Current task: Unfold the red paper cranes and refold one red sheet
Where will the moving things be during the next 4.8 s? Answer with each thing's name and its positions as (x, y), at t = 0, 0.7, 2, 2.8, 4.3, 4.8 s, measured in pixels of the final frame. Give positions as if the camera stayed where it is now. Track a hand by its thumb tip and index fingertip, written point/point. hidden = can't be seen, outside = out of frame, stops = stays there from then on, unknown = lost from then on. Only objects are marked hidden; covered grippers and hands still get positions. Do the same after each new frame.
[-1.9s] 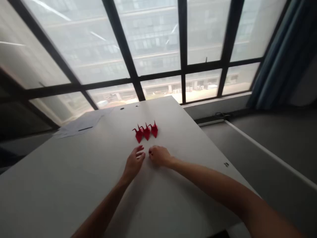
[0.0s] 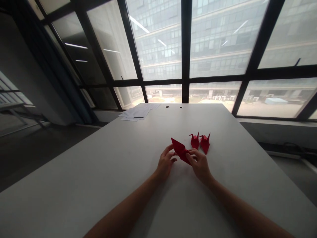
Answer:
red paper crane: (181, 151) (179, 153) (180, 154) (181, 156) (189, 156) (186, 157)
left hand: (175, 152)/(174, 143) (174, 150)/(175, 152) (176, 151)/(175, 152) (177, 153)/(177, 154) (188, 165)/(186, 164) (186, 159)/(185, 161)
right hand: (187, 153)/(185, 155) (188, 155)/(187, 154) (191, 152)/(191, 152) (188, 159)/(184, 157) (194, 151)/(193, 152) (189, 153)/(189, 154)

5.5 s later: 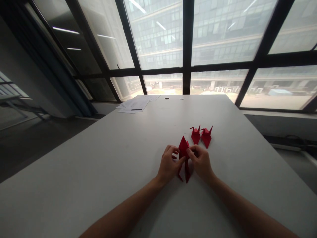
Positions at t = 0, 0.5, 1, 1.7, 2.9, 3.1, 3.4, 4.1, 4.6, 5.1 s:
red paper crane: (184, 152) (186, 151) (187, 149) (185, 149) (179, 147) (178, 146) (177, 146) (179, 148) (178, 147) (181, 154)
left hand: (185, 157)/(182, 154) (184, 158)/(184, 152) (183, 157)/(183, 149) (177, 150)/(178, 151) (174, 146)/(174, 150) (174, 145)/(173, 149) (172, 144)/(171, 148) (176, 148)/(174, 151) (171, 143)/(170, 146) (178, 154)/(174, 137)
right hand: (187, 149)/(187, 153) (191, 147)/(191, 148) (191, 146)/(191, 148) (192, 145)/(192, 148) (182, 151)/(186, 148) (185, 148)/(187, 147) (191, 145)/(187, 139) (189, 147)/(188, 147) (192, 150)/(191, 151) (193, 151)/(192, 153)

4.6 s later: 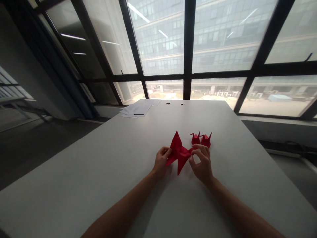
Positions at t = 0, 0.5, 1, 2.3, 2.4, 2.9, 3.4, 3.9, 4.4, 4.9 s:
red paper crane: (179, 153) (182, 159) (183, 161) (176, 155) (177, 155) (179, 154) (173, 153) (166, 158) (167, 162) (170, 165)
left hand: (172, 149)/(171, 152) (179, 159)/(175, 143) (183, 163)/(184, 160) (172, 148)/(172, 149) (175, 151)/(175, 150) (175, 155)/(176, 149) (165, 146)/(165, 142) (164, 143)/(164, 148) (163, 151)/(168, 139) (167, 152)/(169, 152)
right hand: (192, 156)/(191, 156) (193, 157)/(192, 159) (191, 156)/(191, 157) (181, 165)/(183, 166) (183, 164)/(182, 165) (187, 159)/(184, 159) (187, 159)/(183, 158) (183, 166)/(177, 169) (183, 168)/(176, 173) (185, 167)/(180, 169)

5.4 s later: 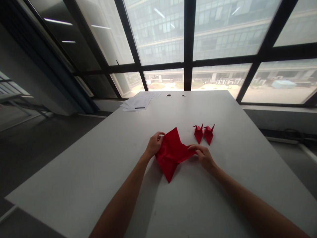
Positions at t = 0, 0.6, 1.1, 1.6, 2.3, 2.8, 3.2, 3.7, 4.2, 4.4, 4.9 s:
red paper crane: (172, 153) (174, 148) (175, 147) (180, 173) (177, 168) (183, 168) (178, 168) (181, 168) (181, 166) (182, 168) (175, 166)
left hand: (164, 137)/(166, 135) (159, 137)/(160, 133) (151, 136)/(149, 130) (184, 169)/(186, 156) (171, 147)/(171, 139) (177, 156)/(174, 144) (174, 156)/(174, 145) (185, 156)/(187, 146) (175, 156)/(171, 144) unknown
right hand: (194, 149)/(188, 150) (184, 146)/(185, 148) (194, 143)/(188, 137) (195, 172)/(185, 164) (180, 163)/(184, 150) (191, 158)/(197, 146) (176, 159)/(180, 148) (187, 159)/(191, 147) (190, 162)/(195, 148) (194, 157)/(200, 146) (180, 170)/(186, 154)

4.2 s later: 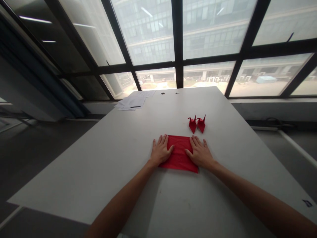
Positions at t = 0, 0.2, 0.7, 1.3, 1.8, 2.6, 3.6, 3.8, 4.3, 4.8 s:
red paper crane: (179, 153) (180, 154) (174, 154) (169, 153) (163, 159) stops
red paper crane: (193, 124) (193, 124) (193, 124) (193, 124) (192, 125) (186, 126) (187, 125) (190, 127) stops
right hand: (187, 150)/(191, 138) (190, 144)/(195, 135) (178, 157)/(183, 143) (171, 155)/(175, 143) (192, 118)/(193, 117) (193, 121)/(193, 126) (190, 131)/(190, 129) (195, 127)/(194, 133) (197, 127)/(198, 125) (196, 128)/(197, 130)

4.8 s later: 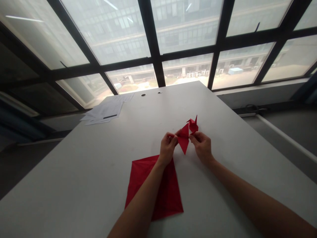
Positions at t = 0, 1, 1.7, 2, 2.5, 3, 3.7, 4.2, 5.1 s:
red paper crane: (184, 138) (181, 136) (186, 136) (185, 139) (186, 136) (182, 137) (176, 134) (178, 140) (186, 136)
left hand: (178, 136)/(175, 139) (174, 134)/(171, 130) (178, 135)/(175, 130) (178, 135)/(171, 127) (187, 139)/(185, 135) (180, 136)/(179, 136) (172, 132)/(173, 134) (173, 133)/(174, 134) (186, 140)/(185, 134)

